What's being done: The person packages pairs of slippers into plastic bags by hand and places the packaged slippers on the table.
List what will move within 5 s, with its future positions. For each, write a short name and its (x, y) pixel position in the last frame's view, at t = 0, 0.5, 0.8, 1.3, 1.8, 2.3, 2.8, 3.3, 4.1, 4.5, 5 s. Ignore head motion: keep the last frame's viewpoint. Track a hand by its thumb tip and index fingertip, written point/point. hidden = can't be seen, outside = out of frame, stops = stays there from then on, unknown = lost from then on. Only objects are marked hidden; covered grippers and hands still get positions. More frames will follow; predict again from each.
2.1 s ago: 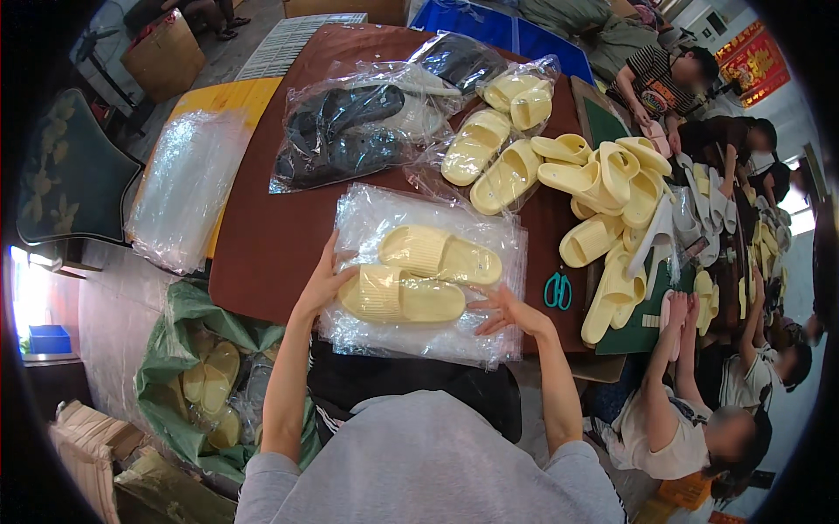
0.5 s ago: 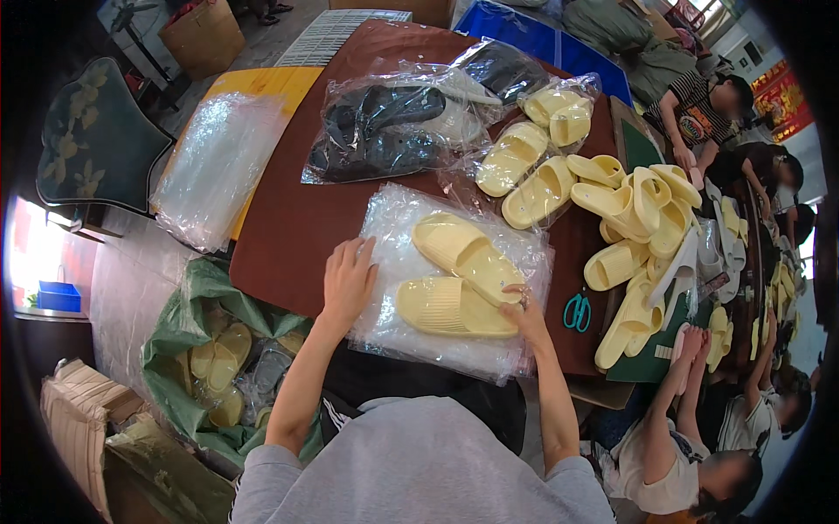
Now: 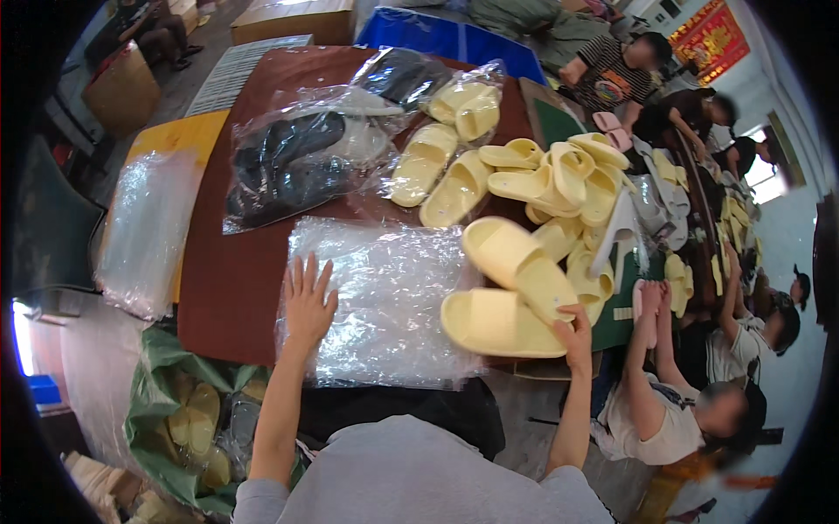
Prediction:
pair of yellow slippers: (511, 293) (627, 173) (607, 189) (607, 189) (607, 189) (607, 189) (607, 189) (607, 189) (607, 189) hidden hidden
pair of yellow slippers: (439, 177) (439, 177) (439, 177) (461, 161) (413, 224) (353, 297) (364, 296) (366, 297) (486, 301) (619, 210) (605, 194)
left hand: (333, 293)/(329, 263) (335, 292)/(332, 262) (341, 301)/(340, 273) (350, 306)/(345, 272) (377, 313)/(366, 282) (279, 296)/(305, 290) (305, 301)/(311, 290) (307, 313)/(306, 303) (318, 306)/(308, 277) (321, 306)/(311, 276) (340, 282)/(329, 249)
right hand: (554, 325)/(557, 312) (635, 201)/(645, 195) (443, 219)/(443, 204) (518, 122)/(508, 102) (533, 100)/(495, 84) (449, 303)/(444, 288) (415, 303)/(424, 268) (417, 319)/(413, 294) (533, 323)/(534, 300) (634, 263)/(643, 250) (378, 290)/(371, 256)

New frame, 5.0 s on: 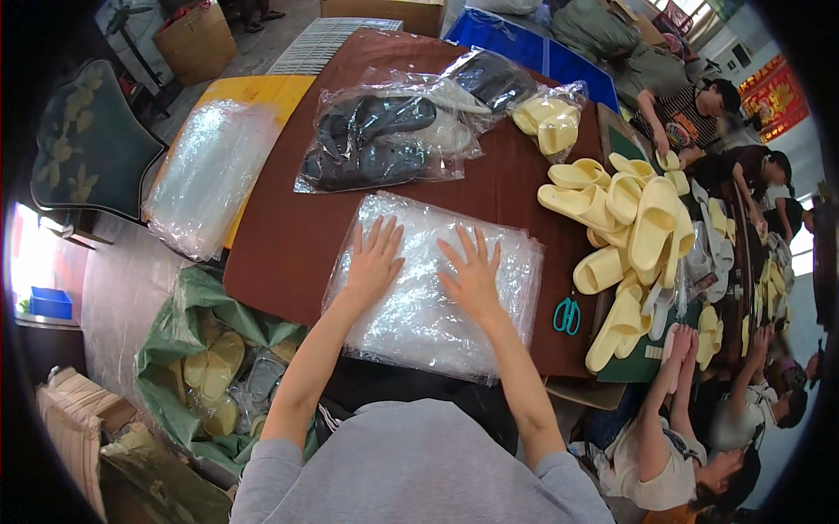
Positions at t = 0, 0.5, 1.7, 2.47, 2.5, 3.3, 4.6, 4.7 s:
pair of black slippers: (367, 141) (367, 141) (422, 265) (433, 272) (431, 272) (428, 276) (609, 296) (648, 262)
left hand: (402, 261)/(400, 227) (406, 264)/(408, 232) (400, 264)/(401, 238) (363, 274)/(360, 263) (365, 276)/(363, 264) (358, 294)/(355, 280) (378, 289)/(370, 253) (379, 290)/(372, 254)
right hand: (440, 276)/(442, 242) (448, 267)/(456, 244) (480, 307)/(467, 296) (485, 297)/(505, 274) (484, 296)/(504, 273) (485, 287)/(485, 275) (651, 323)/(653, 319) (681, 301)/(680, 300)

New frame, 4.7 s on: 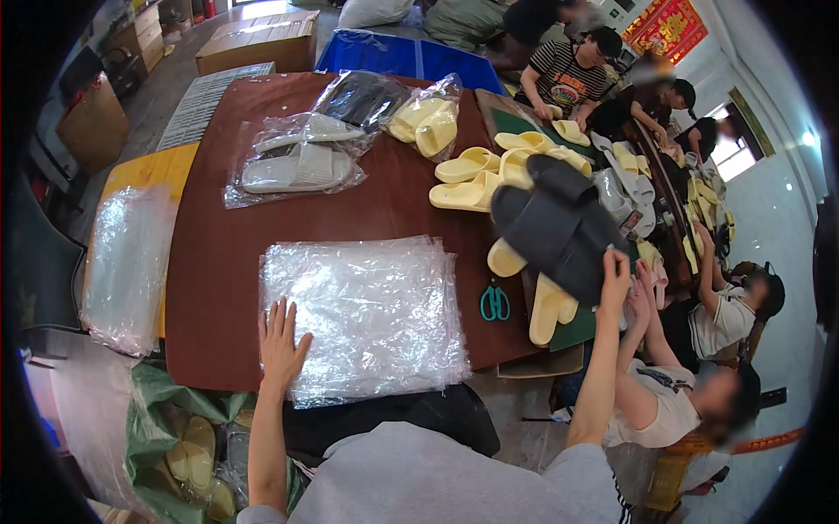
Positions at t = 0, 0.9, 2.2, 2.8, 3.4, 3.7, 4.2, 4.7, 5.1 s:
pair of black slippers: (561, 228) (581, 172) stops
pair of light grey slippers: (299, 156) (299, 156) (286, 170) (348, 307) (350, 356) (342, 341) (351, 321) stops
left hand: (309, 336)/(291, 304) (323, 326)/(310, 295) (325, 307)/(310, 276) (315, 309)/(308, 280) (311, 307)/(304, 276) (248, 292)/(288, 291) (284, 293)/(292, 298) (286, 295)/(286, 300) (289, 297)/(287, 305)
right hand: (609, 252)/(608, 252) (384, 359)/(373, 327) (374, 176)/(358, 164) (381, 263)/(398, 222) (406, 276)/(393, 283) (412, 279)/(392, 274) (419, 298)/(405, 272) (413, 321)/(403, 303) (363, 332)/(355, 313)

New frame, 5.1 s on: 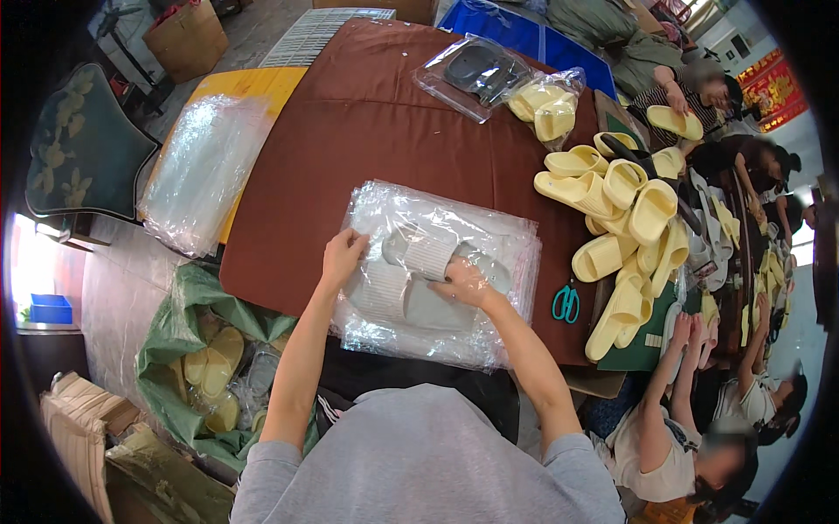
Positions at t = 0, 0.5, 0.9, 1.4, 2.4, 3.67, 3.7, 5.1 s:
pair of light grey slippers: (427, 279) (435, 277) (438, 278) (506, 289) (692, 214) (657, 200) stops
left hand: (367, 237)/(361, 245) (368, 236)/(357, 245) (371, 235)/(358, 243) (376, 240)/(364, 214) (403, 256)/(394, 221) (380, 259)/(362, 230) (382, 259)/(365, 230) (358, 275)/(340, 258)
right hand: (432, 292)/(429, 271) (443, 295)/(446, 272) (439, 286)/(436, 269) (512, 293)/(509, 276) (703, 213)/(711, 218) (485, 287)/(489, 262) (490, 284)/(492, 260) (451, 201)/(455, 195)

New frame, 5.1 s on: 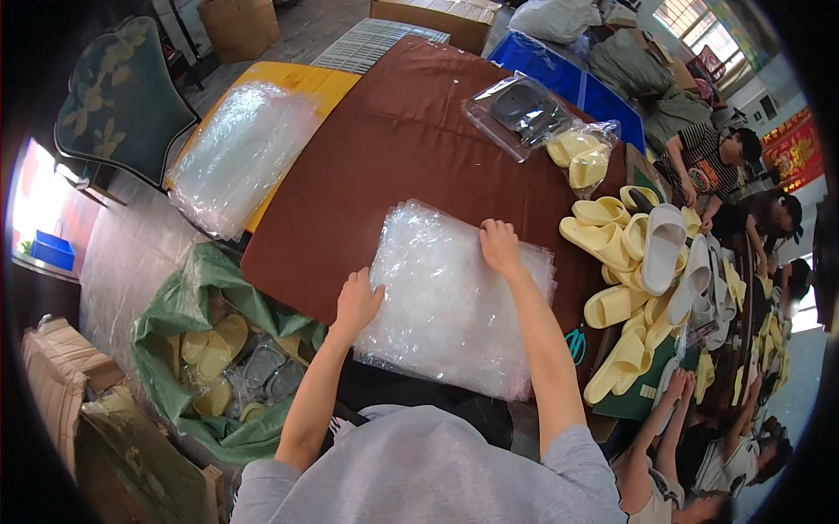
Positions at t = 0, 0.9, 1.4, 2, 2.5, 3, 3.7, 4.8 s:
stack of clear plastic bags: (452, 301) (446, 314) (390, 225) (238, 131) (256, 159) (248, 156) stops
left hand: (381, 288)/(365, 269) (390, 295)/(398, 290) (340, 217)/(350, 217) (182, 174)/(186, 169) (201, 193)/(202, 193) (279, 173)/(274, 140) (281, 373)/(266, 363) (235, 399)/(223, 378)
right hand: (481, 232)/(485, 226) (472, 254)/(474, 253) (437, 243)/(435, 220) (394, 266)/(386, 245) (398, 268)/(390, 246) (394, 268)/(386, 246) (392, 253)/(384, 234) (396, 261)/(387, 243)

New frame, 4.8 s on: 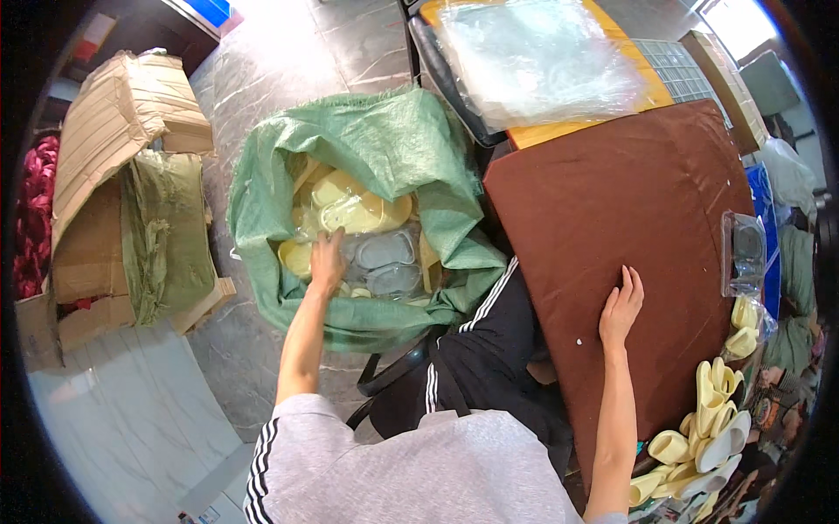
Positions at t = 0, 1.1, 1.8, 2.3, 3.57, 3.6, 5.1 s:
bunch of bagged yellow slippers: (347, 212) (714, 379) (692, 332) (679, 314) stops
bagged grey slippers: (388, 262) (388, 262) (388, 262) (388, 262) (403, 261) (405, 260) (722, 239)
left hand: (336, 258)/(342, 229) (669, 379)/(711, 386) (450, 191)/(446, 164) (415, 319)/(395, 282) (392, 295)/(389, 275) (394, 299)/(390, 281) (365, 257)/(348, 243)
right hand: (619, 289)/(627, 268) (680, 407)/(696, 408) (603, 343)/(635, 327) (618, 351)/(645, 337) (618, 348)/(644, 334) (618, 348)/(645, 334) (615, 355)/(638, 340)

